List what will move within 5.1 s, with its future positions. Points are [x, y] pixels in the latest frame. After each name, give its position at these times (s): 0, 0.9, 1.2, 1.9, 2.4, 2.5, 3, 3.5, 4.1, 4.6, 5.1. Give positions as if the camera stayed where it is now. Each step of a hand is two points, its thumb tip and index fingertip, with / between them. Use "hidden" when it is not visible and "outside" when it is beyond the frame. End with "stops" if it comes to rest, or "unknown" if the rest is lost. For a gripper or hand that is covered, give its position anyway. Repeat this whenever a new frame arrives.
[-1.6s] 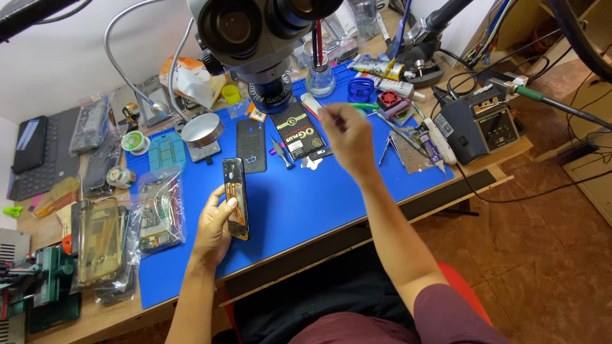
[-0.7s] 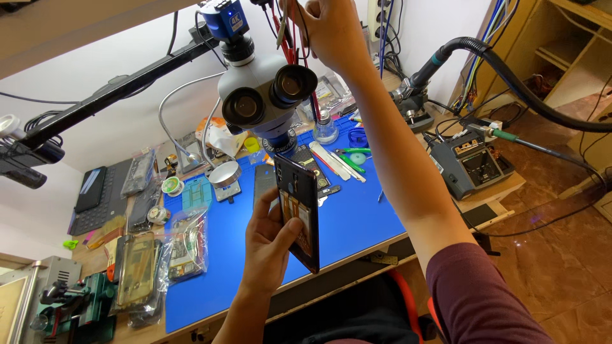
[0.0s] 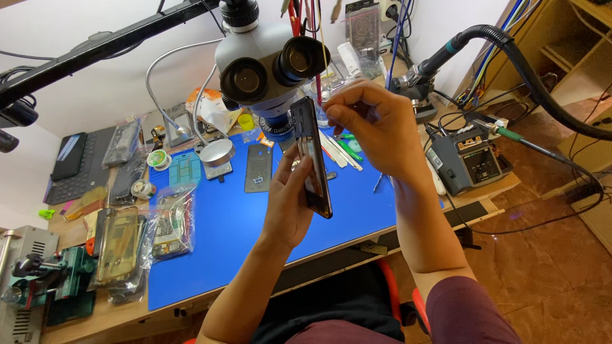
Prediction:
black smartphone with exposed internals: [312, 158] [301, 149] [295, 148] [263, 193] [247, 203] [240, 200] [235, 200] [235, 201] [233, 200] [228, 200] [241, 215]
left hand: [307, 161]/[308, 140] [303, 156]/[268, 123] [302, 158]/[257, 126] [267, 199]/[237, 173] [251, 204]/[225, 181] [245, 202]/[219, 180] [241, 202]/[216, 182] [239, 202]/[215, 183] [237, 202]/[213, 184] [230, 200]/[207, 184] [235, 216]/[232, 188]

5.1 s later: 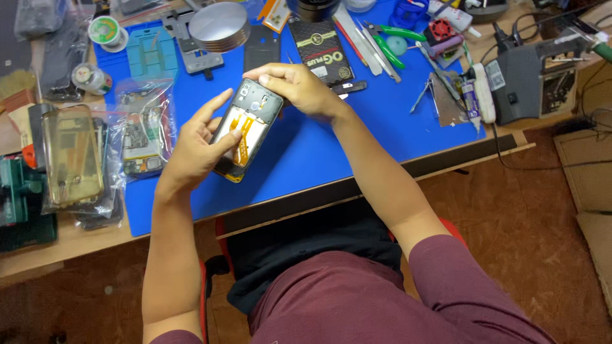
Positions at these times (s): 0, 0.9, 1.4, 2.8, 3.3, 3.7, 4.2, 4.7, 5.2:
black smartphone with exposed internals: [246, 129] [235, 119] [248, 128] stops
thin flat metal pry tool: [342, 96] [342, 96] [342, 96] [378, 67] [332, 101] [307, 114] [295, 118] [292, 116] [286, 118]
small flat black tool with a metal tip: [351, 87] [351, 87] [368, 77] hidden [376, 72] stops
left hand: [240, 131]/[231, 90] [207, 107]/[206, 97] [223, 112]/[224, 105] [226, 112]/[225, 107] [221, 111]/[219, 113] [223, 110]/[220, 114] [224, 109]/[220, 120] stops
right hand: [260, 79]/[243, 78] [307, 104]/[301, 104] [370, 82]/[372, 70] [378, 67]/[394, 43] [326, 101]/[331, 99] [307, 119]/[306, 120] [295, 123]/[296, 121] [295, 124]/[297, 127] [288, 126]/[290, 126]

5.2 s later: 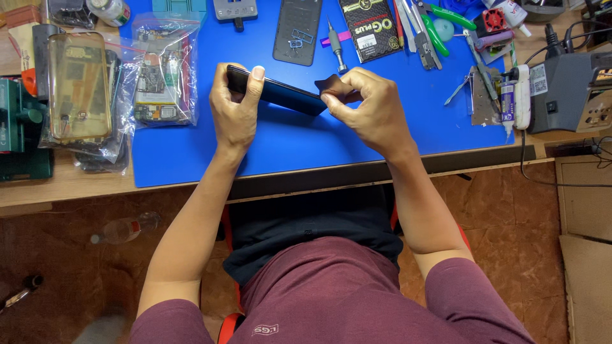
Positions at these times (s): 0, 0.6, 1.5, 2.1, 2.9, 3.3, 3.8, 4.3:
thin flat metal pry tool: [333, 86] [328, 85] [313, 94] [286, 86] [237, 85] [285, 48] [370, 62] [366, 100]
left hand: [259, 69]/[248, 81] [258, 69]/[247, 82] [259, 69]/[248, 81] [256, 68]/[246, 81] [226, 71]/[244, 83] [227, 69]/[238, 75] [268, 69]/[243, 63] [286, 92]/[264, 72]
right hand: [324, 97]/[327, 98] [317, 94]/[318, 93] [306, 94]/[309, 97] [288, 86]/[292, 91] [247, 82]/[249, 80] [279, 60]/[280, 54] [364, 61]/[360, 57] [288, 91]/[283, 83]

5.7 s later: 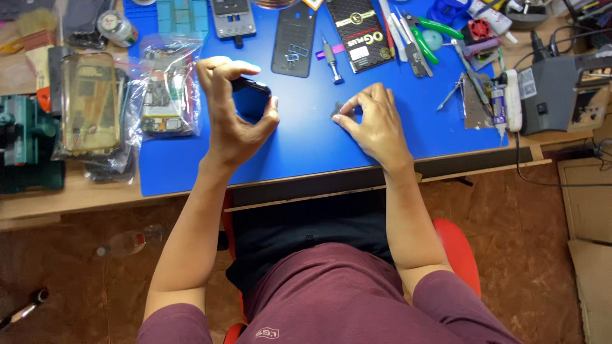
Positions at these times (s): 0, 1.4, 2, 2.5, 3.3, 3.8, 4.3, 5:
black smartphone with exposed internals: [251, 99] [264, 99] [268, 104] [273, 105] [252, 89] [251, 85] [257, 89] [253, 107]
thin flat metal pry tool: [341, 111] [311, 101] [306, 105] [305, 100] [327, 92] [341, 78] stops
left hand: [272, 102]/[255, 73] [288, 111]/[251, 63] [290, 107]/[259, 72] [293, 108]/[267, 73] [282, 103]/[234, 52] [281, 101]/[233, 51] [288, 100]/[243, 59] [284, 116]/[286, 64]
right hand: [335, 120]/[344, 112] [296, 104]/[297, 100] [299, 107]/[302, 107] [308, 107]/[303, 96] [323, 86]/[321, 70] [284, 90]/[272, 81] [291, 92]/[275, 78] [302, 105]/[289, 99]

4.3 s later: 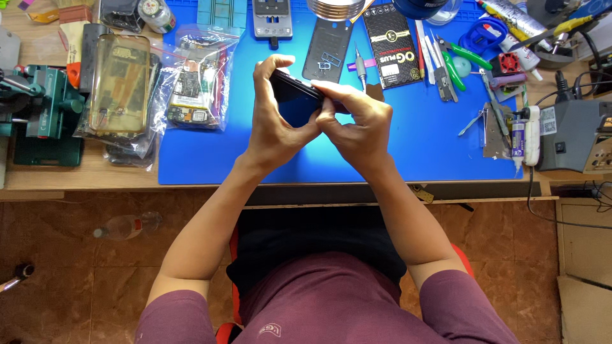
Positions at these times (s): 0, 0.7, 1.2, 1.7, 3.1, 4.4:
black smartphone with exposed internals: [295, 93] [287, 109] [290, 111] [289, 113] [307, 103] [297, 100]
left hand: [324, 108]/[288, 62] [312, 122]/[329, 72] [314, 128]/[339, 79] [322, 127]/[342, 87] [310, 92]/[287, 59] [290, 86]/[273, 45]
right hand: [328, 100]/[316, 84] [336, 114]/[325, 107] [333, 115]/[329, 111] [338, 113]/[331, 110] [348, 134]/[338, 126] [335, 116]/[328, 105]

